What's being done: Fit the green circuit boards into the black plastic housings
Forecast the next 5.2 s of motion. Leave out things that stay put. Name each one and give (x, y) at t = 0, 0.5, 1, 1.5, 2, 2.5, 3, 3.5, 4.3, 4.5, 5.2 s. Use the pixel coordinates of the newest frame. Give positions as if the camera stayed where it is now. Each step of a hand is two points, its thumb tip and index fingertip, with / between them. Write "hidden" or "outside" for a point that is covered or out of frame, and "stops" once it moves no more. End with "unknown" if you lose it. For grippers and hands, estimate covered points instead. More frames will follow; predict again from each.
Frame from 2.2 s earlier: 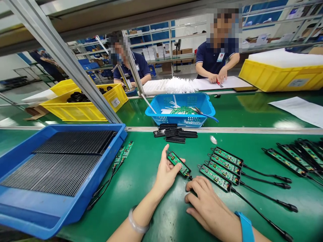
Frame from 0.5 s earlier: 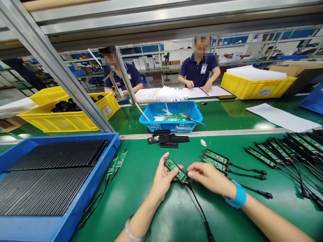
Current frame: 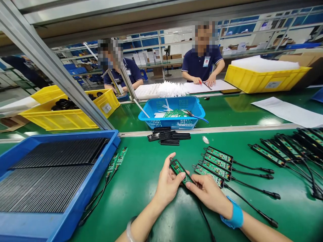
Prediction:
green circuit board in black housing with cable: (181, 172) (176, 168) (177, 168) (176, 169) (178, 170) (187, 195) (186, 198) (190, 183) (202, 186) (203, 187) (248, 152)
bunch of four housed circuit boards with cables: (215, 166) (215, 166) (215, 166) (215, 166) (215, 166) (215, 166) (215, 166) (215, 166) (213, 168) (213, 169) (270, 147)
left hand: (187, 172)/(175, 155) (179, 164)/(169, 152) (180, 166)/(170, 152) (179, 166)/(169, 153) (181, 168)/(171, 154) (191, 195)/(192, 168) (190, 198)/(195, 176) (192, 178)/(184, 167) (191, 186)/(196, 171) (191, 186)/(196, 171) (187, 178)/(190, 168)
right hand: (185, 182)/(199, 191) (185, 186)/(194, 194) (186, 182)/(191, 195) (190, 178)/(182, 176) (190, 178)/(188, 183) (192, 182)/(186, 180) (190, 185)/(189, 187) (209, 136)/(209, 140) (212, 183)/(212, 162) (213, 185)/(213, 162) (262, 154)/(284, 140)

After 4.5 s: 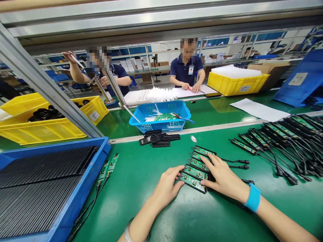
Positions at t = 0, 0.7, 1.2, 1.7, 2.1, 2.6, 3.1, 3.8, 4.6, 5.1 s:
green circuit board in black housing with cable: (193, 182) (229, 146) hidden hidden hidden hidden hidden hidden hidden hidden
bunch of four housed circuit boards with cables: (200, 163) (243, 140) stops
green circuit board with black cable: (113, 163) (113, 163) (113, 163) (123, 157) (133, 154) (187, 160) (189, 147) (176, 161) (171, 165) (173, 166)
green circuit board with black cable: (103, 171) (103, 171) (103, 171) (113, 169) (123, 167) (140, 164) (180, 183) stops
black plastic housing: (161, 145) (161, 145) (161, 145) (161, 145) (161, 145) (161, 145) (163, 148) (172, 157) (171, 165) (173, 166)
left hand: (183, 183)/(186, 168) (179, 175)/(181, 165) (164, 166)/(165, 158) (125, 166)/(119, 159) (127, 162)/(128, 158) (159, 160)/(160, 150) (157, 152)/(159, 152) (170, 164)/(166, 154) (176, 164)/(163, 152) (171, 160)/(168, 156)
right hand: (203, 179)/(201, 158) (239, 147)/(254, 133) (219, 145)/(222, 139) (177, 184)/(169, 183) (176, 182)/(170, 184) (182, 164)/(177, 160) (196, 150)/(190, 154) (186, 167)/(183, 160) (181, 173)/(177, 165) (179, 171)/(176, 177)

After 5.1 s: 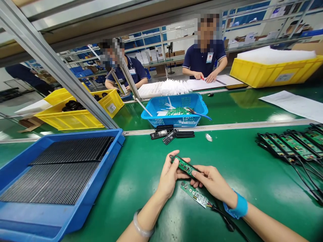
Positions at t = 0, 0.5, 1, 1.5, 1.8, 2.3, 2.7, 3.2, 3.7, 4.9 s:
green circuit board with black cable: (184, 166) (184, 167) (184, 166) (180, 164) (180, 164) (178, 162) (175, 161) (190, 178) stops
green circuit board with black cable: (195, 194) (195, 194) (195, 194) (195, 194) (195, 194) (195, 194) (186, 185) (205, 150) (195, 157) (185, 161)
black plastic housing: (184, 166) (183, 167) (183, 166) (180, 164) (179, 164) (178, 162) (175, 161) (190, 179) stops
black plastic housing: (170, 137) (170, 137) (170, 137) (170, 137) (170, 137) (170, 137) (170, 137) (169, 140) (172, 157) (183, 162)
left hand: (182, 159)/(179, 154) (177, 159)/(179, 158) (174, 156)/(175, 154) (183, 161)/(171, 151) (181, 162)/(170, 150) (181, 159)/(169, 148) (177, 159)/(168, 149) (172, 153)/(167, 148) (179, 159)/(177, 155) (184, 161)/(171, 145)
right hand: (190, 171)/(187, 177) (190, 171)/(184, 167) (188, 177)/(183, 167) (191, 174)/(197, 179) (190, 173)/(192, 174) (189, 178)/(194, 174) (195, 184)/(199, 189) (209, 159)/(200, 152) (203, 164)/(194, 155) (199, 169)/(193, 161)

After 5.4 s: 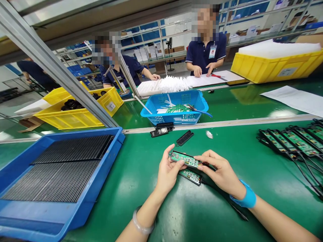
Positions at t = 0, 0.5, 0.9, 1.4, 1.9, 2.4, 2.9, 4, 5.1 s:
green circuit board with black cable: (184, 159) (185, 159) (184, 162) (182, 161) (183, 161) (183, 163) (181, 162) (192, 188) (178, 158)
black plastic housing: (184, 160) (184, 159) (184, 162) (182, 161) (183, 161) (183, 163) (181, 161) (192, 187) (178, 158)
left hand: (184, 160)/(175, 146) (185, 161)/(176, 146) (189, 162)/(173, 146) (186, 160)/(169, 146) (184, 160)/(173, 150) (185, 162)/(174, 151) (182, 160)/(171, 152) (195, 189)/(198, 164) (175, 153)/(171, 148)
right hand: (199, 166)/(193, 159) (200, 166)/(194, 159) (195, 168)/(193, 162) (194, 169)/(195, 168) (196, 168)/(201, 181) (197, 165)/(195, 172) (197, 170)/(191, 155) (198, 174)/(191, 171) (211, 133)/(212, 137)

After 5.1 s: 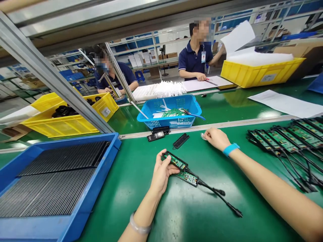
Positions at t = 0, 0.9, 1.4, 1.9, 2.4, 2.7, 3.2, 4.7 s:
green circuit board with black cable: (187, 177) (176, 166) hidden hidden hidden hidden hidden hidden
green circuit board with black cable: (176, 161) (170, 170) hidden hidden hidden hidden hidden hidden
black plastic housing: (187, 177) (176, 166) hidden hidden hidden hidden hidden hidden
black plastic housing: (176, 161) (170, 170) hidden hidden hidden hidden hidden hidden
black plastic housing: (181, 141) (181, 141) (181, 141) (176, 144) (151, 164) hidden hidden hidden
bunch of black plastic housings: (158, 134) (158, 134) (161, 131) (160, 134) (138, 161) hidden hidden hidden
left hand: (172, 156)/(168, 151) (160, 152)/(160, 146) (156, 137)/(157, 127) (164, 141)/(160, 134) (151, 158)/(141, 153) unknown
right hand: (206, 135)/(206, 139) (170, 179)/(173, 157) (259, 136)/(261, 126) (183, 142)/(172, 140) (150, 155)/(148, 156) unknown

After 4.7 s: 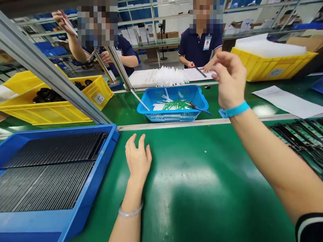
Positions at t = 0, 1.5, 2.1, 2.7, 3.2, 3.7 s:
left hand: (148, 145)/(145, 136) (179, 159)/(182, 152) (183, 161)/(185, 163) (186, 162)/(185, 163) (180, 160)/(180, 163) (159, 143)/(153, 142)
right hand: (219, 67)/(216, 58) (191, 153)/(192, 153) (187, 162)/(187, 163) (186, 162)/(186, 165) (183, 168)/(178, 165) (181, 170)/(172, 168)

